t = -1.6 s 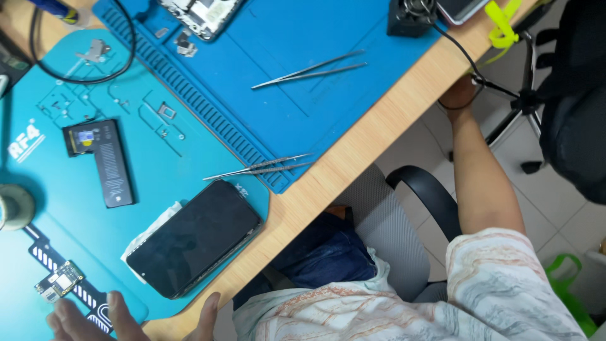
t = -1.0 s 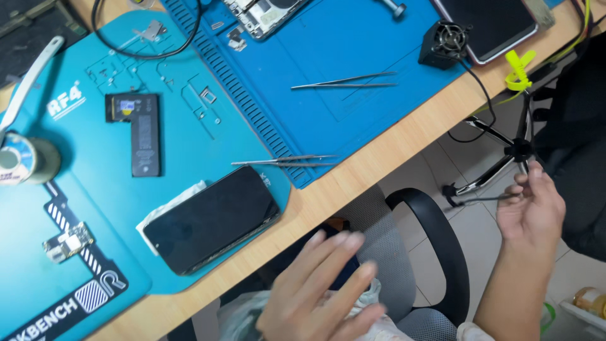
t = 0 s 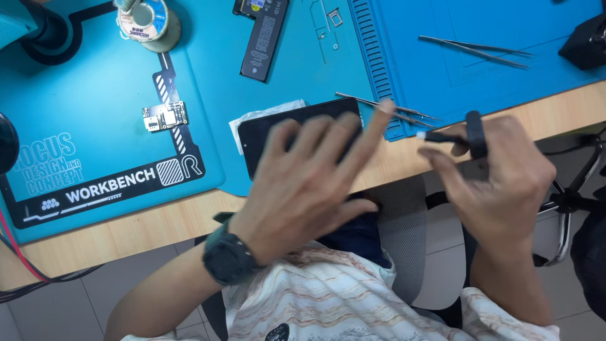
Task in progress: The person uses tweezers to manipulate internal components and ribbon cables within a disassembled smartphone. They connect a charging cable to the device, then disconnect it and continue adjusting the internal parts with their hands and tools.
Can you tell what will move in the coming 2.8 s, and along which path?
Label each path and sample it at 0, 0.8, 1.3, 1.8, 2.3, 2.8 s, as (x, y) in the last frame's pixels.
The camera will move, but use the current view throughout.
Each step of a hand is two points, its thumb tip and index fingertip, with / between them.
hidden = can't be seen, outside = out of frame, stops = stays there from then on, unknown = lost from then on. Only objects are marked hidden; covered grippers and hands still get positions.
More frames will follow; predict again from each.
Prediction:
black smartphone with loose screen: (284, 133) (317, 140) stops
black charging cable with strap: (464, 139) (413, 132) (413, 140) (406, 140) (403, 142) (439, 131)
left hand: (373, 216)/(385, 120) (324, 183)/(332, 107) (323, 181)/(334, 109) (326, 180)/(336, 102) (324, 178)/(339, 93) (317, 179)/(341, 93)
right hand: (410, 159)/(437, 139) (400, 140)/(402, 132) (419, 141)/(397, 139) (415, 140)/(393, 138) (397, 141)/(389, 139) (375, 260)/(365, 254)

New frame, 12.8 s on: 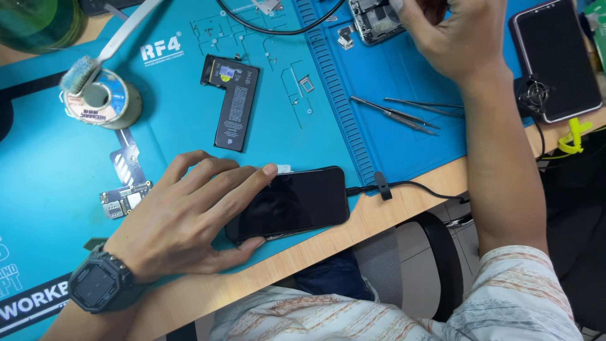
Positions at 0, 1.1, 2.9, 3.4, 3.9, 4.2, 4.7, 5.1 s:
black charging cable with strap: (398, 184) (398, 184) (398, 184) (398, 184) (398, 184) (398, 184) (368, 187) (372, 192)

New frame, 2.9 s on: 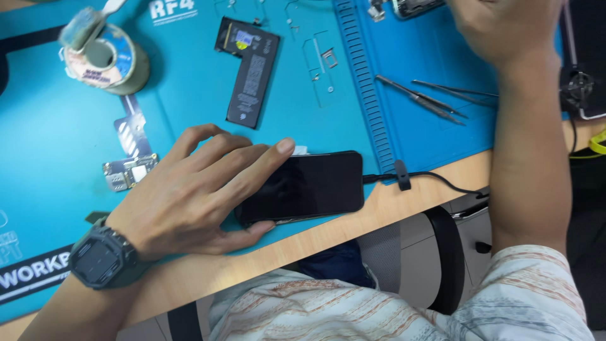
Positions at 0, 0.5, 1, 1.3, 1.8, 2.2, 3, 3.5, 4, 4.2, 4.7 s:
black smartphone with loose screen: (298, 189) (298, 189) (298, 189) (298, 189) (301, 186) (300, 188) (300, 189) (304, 184) (303, 185) (307, 179) (308, 181)
black charging cable with strap: (417, 174) (417, 174) (417, 174) (417, 174) (387, 174) (390, 180) (412, 159) (403, 167) hidden hidden hidden
left hand: (279, 224)/(290, 148) (280, 225)/(290, 148) (276, 225)/(289, 145) (275, 227)/(287, 143) (277, 228)/(288, 141) (276, 229)/(287, 141) (278, 228)/(288, 145) (284, 198)/(284, 148) (286, 187)/(278, 142) (277, 196)/(268, 188) (275, 209)/(278, 204)

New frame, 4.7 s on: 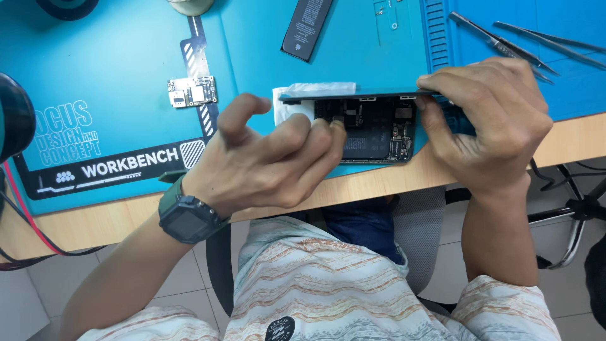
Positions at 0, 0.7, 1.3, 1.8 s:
left hand: (318, 139)/(322, 137) (307, 117)/(320, 126) (307, 118)/(315, 124) (321, 120)/(308, 137)

